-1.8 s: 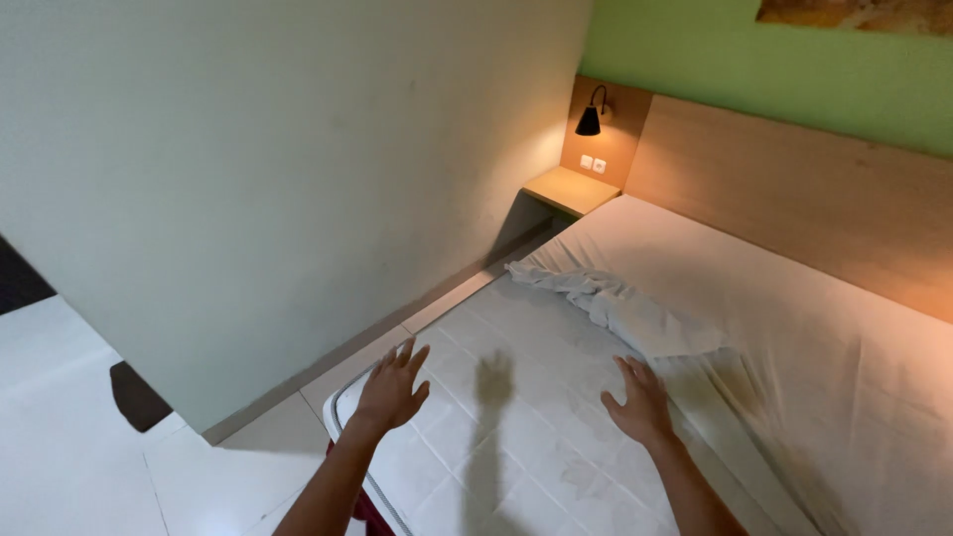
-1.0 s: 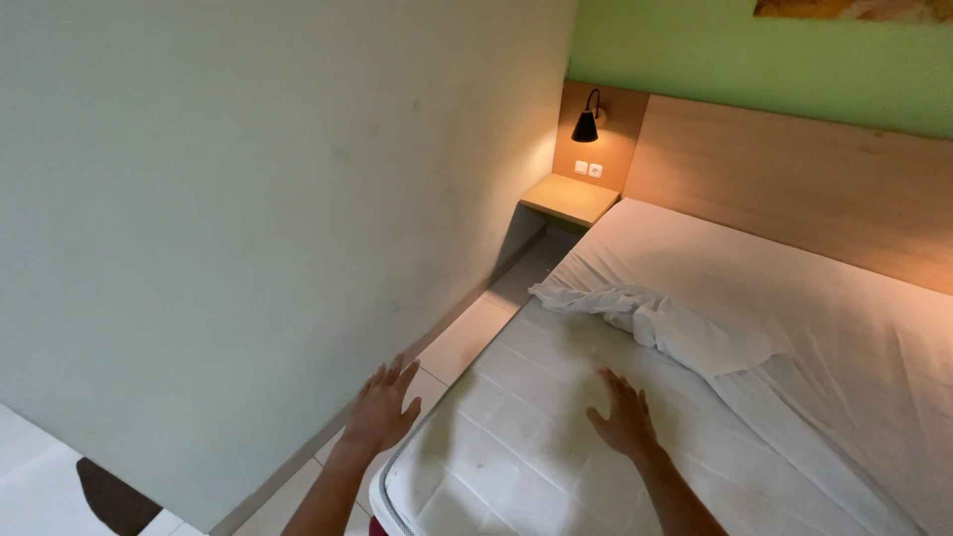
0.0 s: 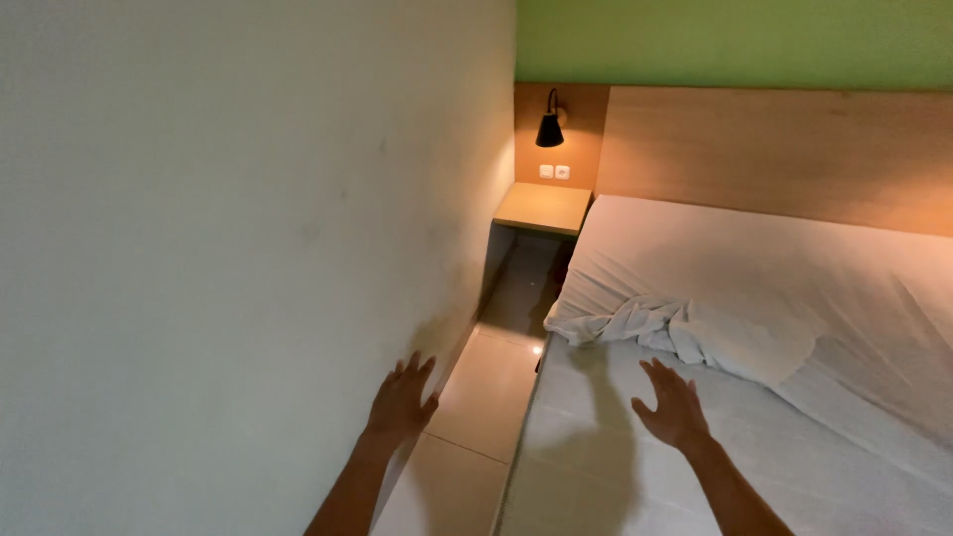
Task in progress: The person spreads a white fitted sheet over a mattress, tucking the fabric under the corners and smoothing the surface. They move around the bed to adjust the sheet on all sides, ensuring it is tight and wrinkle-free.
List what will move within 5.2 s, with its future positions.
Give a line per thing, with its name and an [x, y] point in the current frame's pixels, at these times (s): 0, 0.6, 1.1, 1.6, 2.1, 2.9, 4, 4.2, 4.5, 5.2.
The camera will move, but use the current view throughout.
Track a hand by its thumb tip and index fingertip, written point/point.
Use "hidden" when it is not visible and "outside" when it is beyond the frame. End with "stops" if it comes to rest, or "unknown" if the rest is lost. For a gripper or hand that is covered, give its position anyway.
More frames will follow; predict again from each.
white fitted sheet: [767, 305] [767, 305] [767, 305] [767, 305] [767, 305] [767, 305] [606, 310] [607, 310] [611, 303] [621, 307]
left hand: [434, 397]/[430, 357] [405, 403]/[410, 365] [432, 364]/[438, 333] [483, 303]/[490, 284] [526, 301]/[534, 285] [552, 347]/[559, 332] [559, 350]/[570, 332] [560, 343]/[571, 329] [549, 345]/[563, 334] [550, 355]/[557, 340]
right hand: [634, 399]/[646, 359] [636, 469]/[659, 429] [616, 436]/[637, 404] [617, 366]/[635, 343] [625, 364]/[643, 346] [586, 357]/[599, 336] [572, 347]/[574, 328] [570, 349]/[577, 331] [562, 354]/[570, 336] [552, 361]/[561, 346]

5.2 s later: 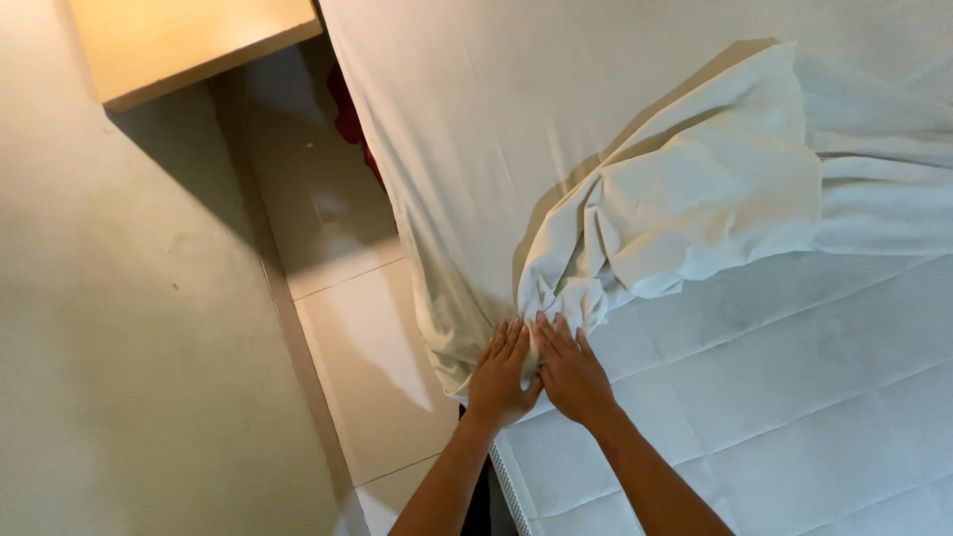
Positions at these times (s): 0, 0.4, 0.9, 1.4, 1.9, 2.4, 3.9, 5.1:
white fitted sheet: [610, 149] [607, 164] [589, 178] [587, 171] [583, 166] [581, 151] [544, 225] [535, 231]
left hand: [539, 372]/[524, 323] [594, 320]/[546, 247] [601, 325]/[555, 252] [592, 340]/[569, 262] [591, 326]/[575, 251] [581, 316]/[595, 279] [576, 429]/[579, 390] [577, 418]/[593, 384]
right hand: [542, 369]/[537, 324] [615, 355]/[637, 286] [618, 298]/[614, 249] [603, 298]/[590, 243] [606, 304]/[594, 250] [618, 306]/[610, 278] [567, 382]/[562, 349] [611, 386]/[604, 352]

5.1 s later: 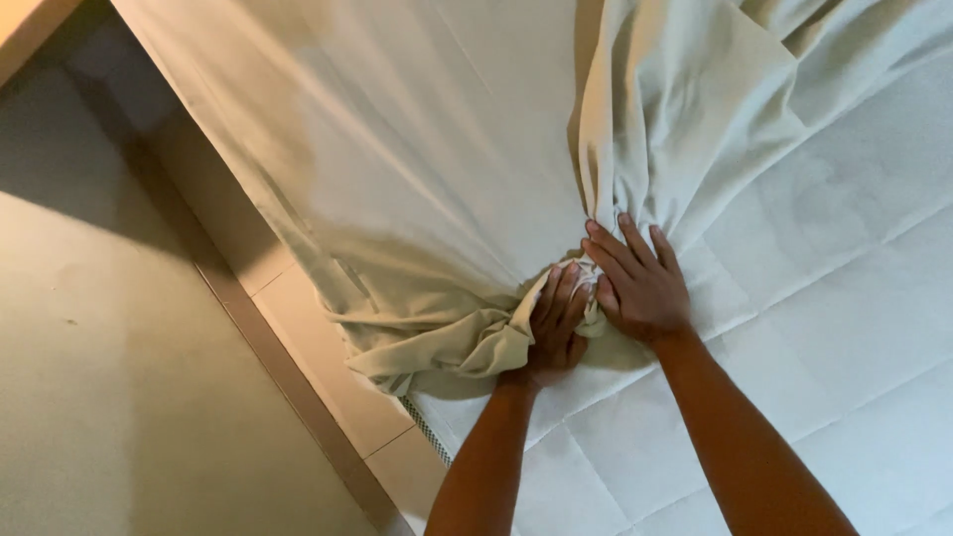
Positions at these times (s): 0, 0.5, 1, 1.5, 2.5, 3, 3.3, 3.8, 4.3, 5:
white fitted sheet: [491, 149] [515, 135] [517, 134] [507, 143] [529, 159] [518, 165] [521, 162] [524, 166] [516, 162] [521, 91]
left hand: [577, 331]/[585, 285] [566, 309]/[586, 257] [528, 304]/[548, 260] [533, 325]/[547, 287] [531, 341]/[537, 312] [483, 322]/[471, 283] [441, 293]/[451, 241] [442, 308]/[441, 272] [449, 362]/[448, 323] [478, 447]/[445, 383]
right hand: [605, 281]/[587, 243] [617, 293]/[619, 256] [633, 318]/[658, 275] [635, 320]/[655, 273] [563, 320]/[553, 280] [533, 308]/[516, 267] [533, 310]/[518, 270] [521, 308]/[520, 265] [550, 334]/[520, 276] [556, 403]/[541, 333]

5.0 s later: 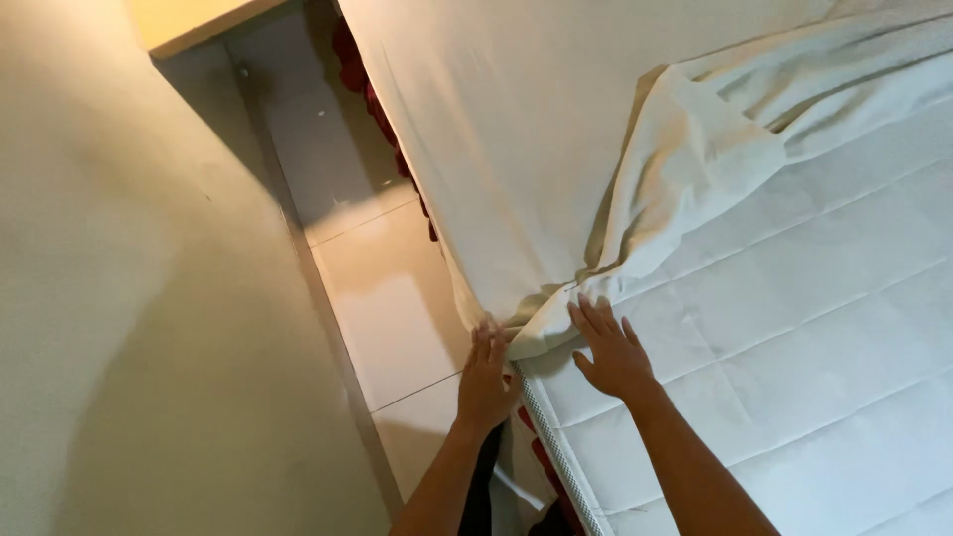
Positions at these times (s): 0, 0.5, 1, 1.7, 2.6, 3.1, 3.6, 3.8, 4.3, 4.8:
white fitted sheet: [588, 127] [932, 1] stops
left hand: [515, 375]/[500, 323] [535, 443]/[532, 365] outside unknown
right hand: [577, 357]/[575, 304] [741, 465]/[762, 392] outside unknown

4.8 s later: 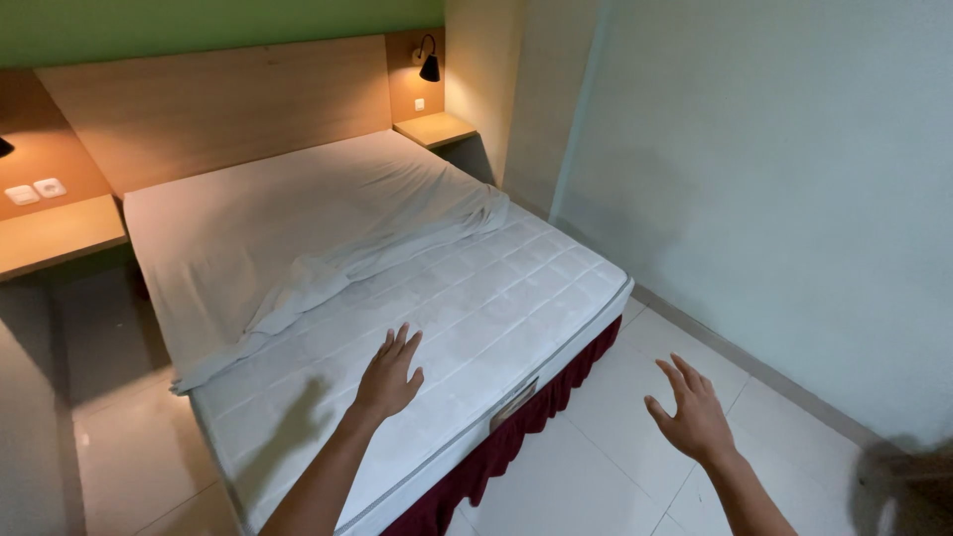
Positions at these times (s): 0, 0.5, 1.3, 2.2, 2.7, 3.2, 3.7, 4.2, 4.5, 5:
left hand: [420, 371]/[418, 332] [455, 319]/[450, 287] [531, 240]/[521, 213] [552, 195]/[530, 176] [543, 180]/[522, 164] [539, 171]/[516, 160] [536, 177]/[513, 168] [520, 177]/[499, 169] [513, 181]/[492, 174] [498, 188]/[477, 183]
right hand: [648, 400]/[661, 362] [651, 336]/[660, 305] [655, 244]/[660, 218] [610, 196]/[612, 175] [594, 182]/[595, 164] [577, 180]/[571, 158] [561, 171]/[552, 149] [549, 164]/[537, 145] [544, 161]/[531, 143] [518, 169]/[503, 155]

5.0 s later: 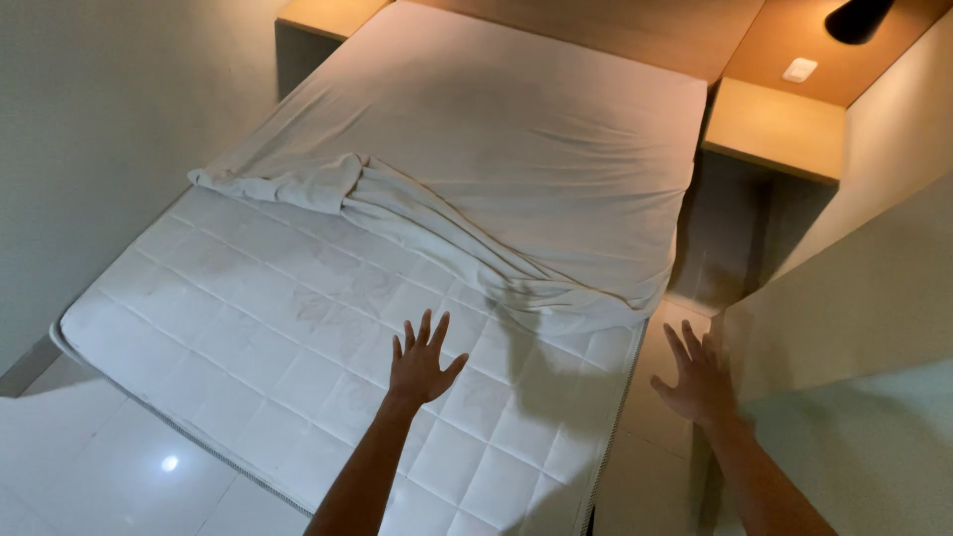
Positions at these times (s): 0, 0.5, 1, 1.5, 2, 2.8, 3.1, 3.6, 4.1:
white fitted sheet: [484, 156] [484, 156] [484, 156] [564, 221] [550, 220] [541, 222] [536, 224] [543, 239] [542, 248]
left hand: [465, 359]/[444, 312] [499, 357]/[487, 319] [524, 353]/[516, 320] [549, 326]/[546, 295] [564, 302]/[566, 269] [556, 306]/[561, 299] [553, 328]/[558, 324] [571, 349]/[569, 313] [571, 351]/[567, 320]
right hand: [651, 381]/[667, 326] [617, 367]/[623, 324] [564, 356]/[563, 314] [588, 288]/[589, 260] [590, 296]/[588, 272] [607, 330]/[594, 301] [608, 361]/[593, 326] [601, 362]/[595, 326] [623, 351]/[629, 313]

